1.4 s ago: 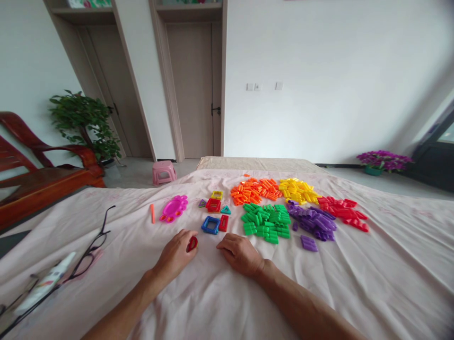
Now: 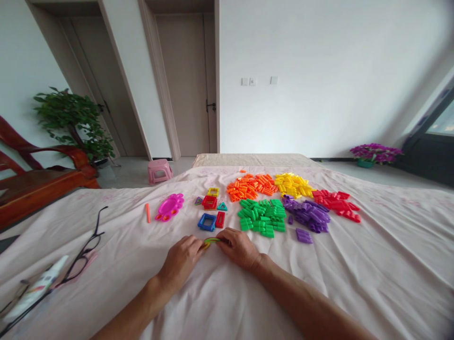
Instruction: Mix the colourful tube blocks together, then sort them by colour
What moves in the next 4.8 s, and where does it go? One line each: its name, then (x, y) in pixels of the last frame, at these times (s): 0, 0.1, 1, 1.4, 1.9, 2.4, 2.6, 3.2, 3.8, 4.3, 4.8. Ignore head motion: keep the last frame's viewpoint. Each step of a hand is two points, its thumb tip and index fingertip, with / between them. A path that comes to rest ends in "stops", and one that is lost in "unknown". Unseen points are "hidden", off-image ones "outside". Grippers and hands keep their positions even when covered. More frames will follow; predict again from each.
red and yellow semicircle tiles: (210, 242) (210, 240) (211, 240) (212, 249) (212, 247) (213, 254) (212, 254) (212, 250) (211, 250) (208, 244) (210, 245)
left hand: (203, 248)/(204, 250) (200, 245)/(204, 248) (202, 241)/(205, 239) (211, 249)/(212, 250) (211, 246)/(212, 246) (211, 248)/(211, 248) (211, 250)/(213, 245) (214, 252)/(214, 245) (213, 250)/(210, 246) (210, 247)/(207, 242) (209, 246)/(208, 244)
right hand: (219, 242)/(215, 243) (219, 242)/(215, 241) (221, 237)/(214, 236) (219, 245)/(211, 245) (219, 242)/(210, 236) (214, 249)/(204, 249) (210, 254)/(204, 240) (213, 249)/(208, 237) (212, 251)/(207, 238) (211, 252)/(205, 248) (213, 253)/(205, 249)

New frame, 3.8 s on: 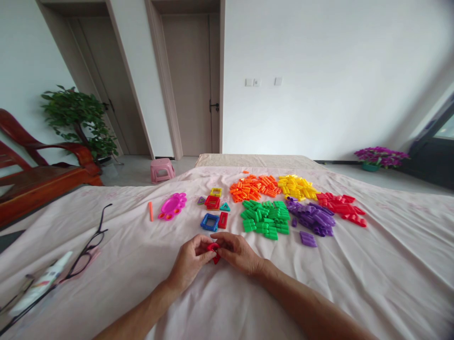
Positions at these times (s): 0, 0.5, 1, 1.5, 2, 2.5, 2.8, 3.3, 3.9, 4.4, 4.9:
pink paw-shaped toy plate: (173, 206) (173, 206) (173, 206) (173, 206) (173, 206) (173, 206) (173, 206) (173, 206) (175, 202) (189, 194) (200, 192)
red and yellow semicircle tiles: (214, 250) (211, 245) (213, 246) (192, 224) (189, 217) (198, 213) stops
left hand: (217, 251)/(214, 246) (214, 248)/(211, 243) (212, 246)/(212, 244) (190, 224)/(186, 220) (189, 215)/(186, 213) (199, 214)/(198, 210) (201, 217)/(200, 211) (203, 215)/(202, 209) (182, 210)/(179, 205) (193, 203)/(192, 198) (195, 200)/(197, 190)
right hand: (216, 252)/(210, 238) (215, 253)/(208, 248) (216, 254)/(209, 249) (221, 247)/(211, 243) (220, 249)/(210, 246) stops

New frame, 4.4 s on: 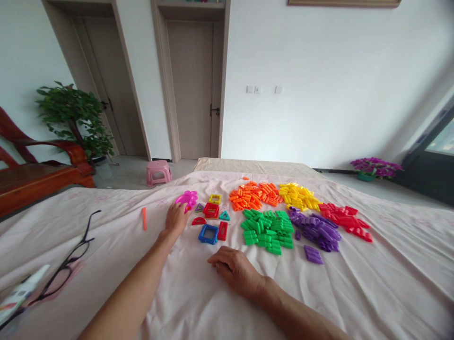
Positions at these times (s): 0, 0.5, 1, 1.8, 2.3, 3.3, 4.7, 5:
pink paw-shaped toy plate: (186, 200) (198, 199) stops
orange stick: (145, 218) (145, 218) (165, 208) (191, 195) (198, 197) stops
left hand: (189, 210)/(189, 205) (193, 207)/(194, 196) (152, 219)/(150, 209) (186, 201)/(185, 195) (172, 213)/(171, 207) (174, 226)/(170, 216) (171, 223)/(169, 215) (171, 222)/(169, 212)
right hand: (217, 264)/(206, 265) (218, 264)/(206, 265) (217, 264)/(206, 265) (217, 265)/(206, 265) (218, 264)/(207, 264) (218, 266)/(207, 265) (208, 314)/(199, 286) (209, 312)/(199, 286)

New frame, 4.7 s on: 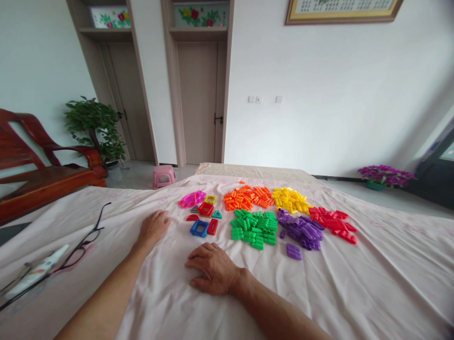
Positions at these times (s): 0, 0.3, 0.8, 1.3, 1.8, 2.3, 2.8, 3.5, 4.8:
pink paw-shaped toy plate: (193, 199) (193, 199) (193, 199) (193, 199) (193, 199) (194, 198) (189, 206) (186, 209) (186, 209)
orange stick: (195, 197) (195, 197) (195, 197) (195, 197) (195, 197) (194, 195) (186, 207) (217, 212) (168, 200)
left hand: (169, 218)/(168, 212) (169, 217)/(169, 209) (171, 217)/(169, 209) (170, 217)/(169, 209) (179, 205)/(182, 199) (195, 202)/(198, 200) (182, 212)/(186, 211) (207, 216)/(211, 216) (161, 209)/(165, 206)
right hand: (191, 289)/(186, 268) (192, 288)/(186, 267) (191, 282)/(185, 267) (192, 277)/(185, 267) (192, 276)/(187, 267) (191, 279)/(188, 266) (193, 276)/(187, 266) (218, 225)/(216, 219) (218, 223)/(216, 229)

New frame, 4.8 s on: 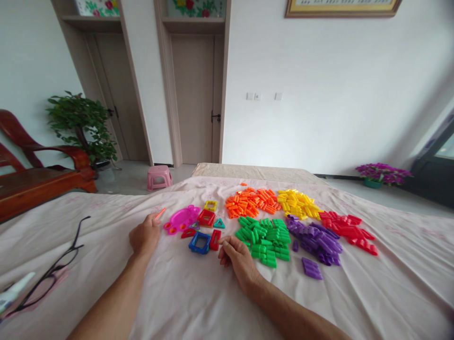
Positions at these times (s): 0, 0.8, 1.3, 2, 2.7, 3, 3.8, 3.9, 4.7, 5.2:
pink paw-shaped toy plate: (182, 219) (180, 219) (173, 207) (230, 227) (227, 229) (227, 228) (227, 229) (227, 229) (231, 226) (231, 226)
red and yellow semicircle tiles: (188, 233) (188, 233) (188, 233) (191, 232) (184, 231) (158, 224) (149, 230) stops
grey-purple triangle tile: (195, 226) (195, 226) (195, 226) (195, 226) (195, 226) (195, 226) (190, 228) (189, 228) (159, 221) (156, 223)
left hand: (153, 220)/(158, 215) (175, 223)/(168, 216) (167, 211)/(168, 215) (190, 219)/(195, 221) (189, 233)/(186, 229) (162, 222)/(159, 217) (193, 234)/(194, 230) (194, 234)/(195, 227) (159, 222)/(159, 219) (203, 256)/(211, 232)
right hand: (222, 240)/(219, 246) (221, 241)/(219, 247) (221, 241)/(219, 247) (235, 230)/(229, 238) (232, 232)/(227, 237) (232, 231)/(229, 239) (229, 234)/(228, 241) (230, 233)/(228, 241) (233, 231)/(233, 235) (234, 229)/(232, 237)

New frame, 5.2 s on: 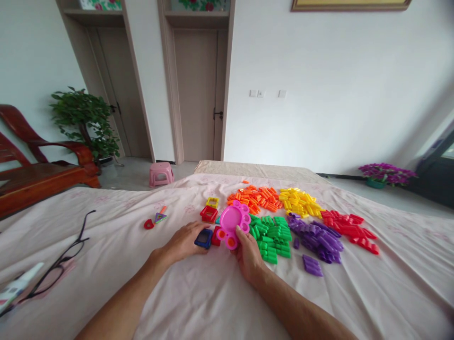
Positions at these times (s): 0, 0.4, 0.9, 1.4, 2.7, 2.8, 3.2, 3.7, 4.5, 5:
pink paw-shaped toy plate: (233, 223) (233, 224) (248, 209) (282, 211) (270, 220) (274, 219) (385, 216) (334, 215) (319, 227) (307, 237)
blue square tile stack: (204, 238) (177, 222) (169, 226) stops
pile of purple tube blocks: (316, 238) (316, 238) (316, 238) (326, 242) (269, 242) (264, 242) (268, 245) (268, 245) (268, 245) (271, 249)
pile of red tube blocks: (349, 229) (349, 229) (349, 229) (349, 229) (349, 229) (349, 229) (349, 229) (338, 227) (317, 251) (304, 249)
pile of green tube blocks: (270, 237) (270, 237) (270, 237) (270, 237) (243, 245) (242, 250) (244, 251) (244, 251) (244, 251) (249, 251)
left hand: (205, 251)/(213, 228) (180, 230)/(179, 216) (217, 244)/(219, 229) (214, 243)/(216, 228) (217, 248)/(220, 228) (216, 248)/(219, 228) (216, 248)/(220, 229) (213, 245)/(218, 229) (231, 276)/(237, 243) (250, 272)/(248, 236)
right hand: (236, 226)/(234, 233) (236, 226)/(232, 232) (249, 217)/(251, 216) (292, 224)/(291, 222) (285, 233)/(282, 233) (287, 228)/(285, 229) (405, 235)/(394, 223) (358, 227)/(344, 218) unknown

